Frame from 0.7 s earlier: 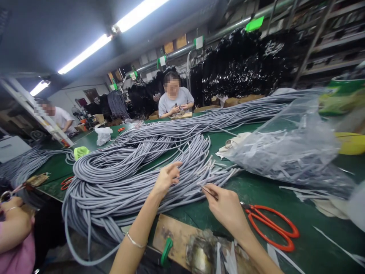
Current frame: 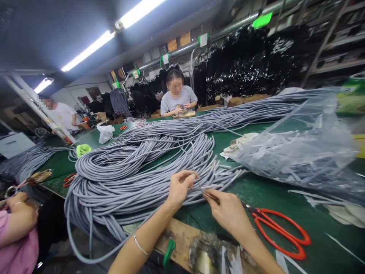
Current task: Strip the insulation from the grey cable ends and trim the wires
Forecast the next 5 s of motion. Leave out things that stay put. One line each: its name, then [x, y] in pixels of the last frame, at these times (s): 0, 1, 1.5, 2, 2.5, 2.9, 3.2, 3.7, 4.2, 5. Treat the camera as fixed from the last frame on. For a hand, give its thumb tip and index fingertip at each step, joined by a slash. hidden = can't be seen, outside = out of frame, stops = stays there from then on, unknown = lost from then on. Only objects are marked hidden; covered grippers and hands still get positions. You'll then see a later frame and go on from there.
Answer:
grey cable: [195, 188] [201, 196] [202, 198] [204, 202] [204, 201] [204, 202] [204, 201] [205, 202] [205, 201] [196, 190]
thin dark pick tool: [211, 197] [224, 198] [223, 198] [241, 193] [227, 196] [234, 194] [228, 197] [239, 193] [229, 196] [217, 195]
left hand: [196, 175]/[198, 177] [201, 183]/[205, 183] [201, 184]/[205, 185] [202, 186]/[207, 189] [202, 186]/[206, 187] [203, 187]/[208, 189] [202, 187]/[207, 189] [204, 188]/[210, 191] [206, 189]/[210, 192] [194, 187]/[195, 177]
right hand: [206, 192]/[201, 200] [215, 186]/[209, 193] [215, 186]/[208, 193] [233, 179]/[226, 186] [214, 186]/[210, 196] [219, 182]/[217, 194] [215, 186]/[213, 198] [225, 180]/[223, 194] [215, 185]/[214, 198] [201, 192]/[201, 178]

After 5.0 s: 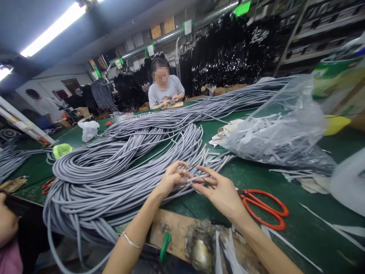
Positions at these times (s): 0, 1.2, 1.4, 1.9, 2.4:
grey cable: [189, 181] [184, 173] [186, 175] [176, 167] [172, 167]
thin dark pick tool: [209, 183] [210, 185] [199, 186] [201, 187] [224, 173]
left hand: [186, 179]/[187, 168] [186, 164]/[183, 165] [190, 166]/[187, 164] [170, 156]/[166, 153] [167, 156]/[162, 155]
right hand: [194, 183]/[193, 168] [198, 177]/[197, 174] [192, 182]/[187, 178] [194, 183]/[184, 184] [211, 168]/[205, 173]

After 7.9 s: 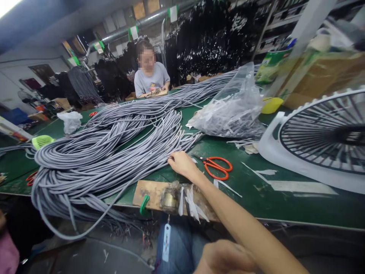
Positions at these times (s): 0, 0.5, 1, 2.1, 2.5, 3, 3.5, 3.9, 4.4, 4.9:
grey cable: [167, 161] [167, 160] [167, 161] [164, 141] [167, 145] [167, 150] [169, 152] [167, 149] stops
thin dark pick tool: hidden hidden hidden [190, 134] [185, 137] [181, 142] [180, 143] [174, 143] [184, 148] [187, 150]
right hand: [166, 161]/[170, 161] [166, 160]/[170, 159] [167, 158]/[168, 164] [179, 133]/[179, 139] [173, 137]/[173, 146] [171, 139]/[178, 152] [169, 141]/[179, 152] [168, 139]/[174, 156] [175, 143]/[173, 149] [173, 142]/[176, 152]

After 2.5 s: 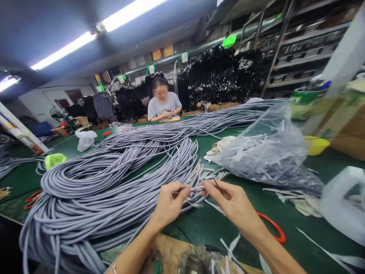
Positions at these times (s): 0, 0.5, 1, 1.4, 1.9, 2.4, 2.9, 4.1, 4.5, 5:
grey cable: [191, 189] [191, 197] [194, 201] [192, 197] [189, 193] [191, 194] [189, 199] [189, 196] stops
thin dark pick tool: [217, 185] [211, 190] [210, 192] [202, 191] [218, 201] [221, 205] [198, 199] [211, 204] hidden hidden
left hand: [190, 188]/[195, 197] [194, 195]/[200, 200] [185, 203]/[200, 203] [182, 197]/[196, 195] [184, 194]/[192, 188] [185, 194]/[193, 190] [186, 197]/[195, 196] [189, 195]/[194, 197] [188, 196]/[193, 196] [187, 194]/[192, 190]
right hand: [202, 184]/[199, 192] [198, 185]/[206, 203] [196, 187]/[207, 203] [196, 187]/[202, 208] [205, 192]/[200, 198] [202, 190]/[203, 202] [193, 198]/[197, 216] [205, 198]/[203, 200] [207, 196]/[203, 199] [211, 197]/[201, 196]

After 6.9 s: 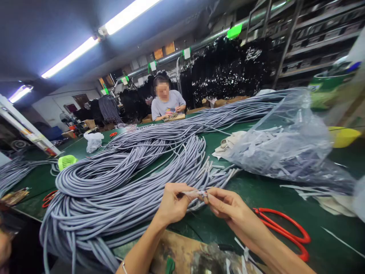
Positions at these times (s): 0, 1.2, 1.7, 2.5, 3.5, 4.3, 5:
grey cable: [197, 194] [199, 203] [199, 198] [187, 185] [208, 206] [197, 191] [199, 196]
thin dark pick tool: [207, 193] [223, 192] [224, 201] [222, 207] [239, 195] [224, 203] [208, 215]
left hand: [197, 190]/[203, 200] [196, 186]/[204, 208] [201, 191]/[200, 207] [189, 181]/[191, 191] [209, 203]/[208, 203] [197, 183]/[199, 195] [198, 193]/[197, 194]
right hand: [205, 193]/[202, 204] [206, 193]/[217, 207] [211, 192]/[202, 193] [207, 195]/[206, 206] [223, 183]/[219, 190] [209, 190]/[202, 196] [210, 197]/[205, 205]

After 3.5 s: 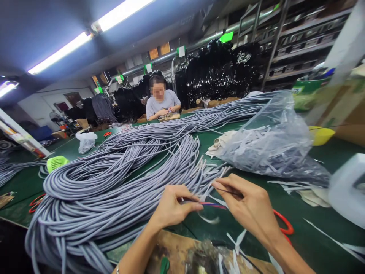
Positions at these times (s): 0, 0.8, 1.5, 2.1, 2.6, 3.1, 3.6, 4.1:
red-handled scissors: [281, 225] [281, 225] [281, 225] [281, 225] [256, 216] [235, 182] [222, 182] [225, 192]
grey cable: [201, 203] [191, 189] [192, 194] [200, 203] [191, 184] [187, 184] [188, 186] [180, 190]
thin dark pick tool: [230, 192] [216, 200] [200, 212] [204, 210] [207, 208] [207, 208] hidden hidden
left hand: [202, 200]/[201, 200] [191, 181]/[192, 193] [191, 191]/[191, 192] [207, 208]/[196, 208] [192, 186]/[197, 181] [185, 183]/[192, 173] [188, 186]/[192, 184] [177, 192]/[178, 207]
right hand: [215, 181]/[211, 188] [202, 188]/[195, 194] [203, 194]/[198, 203] [216, 184]/[213, 195] [261, 214]/[246, 209] [220, 182]/[223, 181] [202, 185]/[213, 181] [203, 185]/[212, 186]

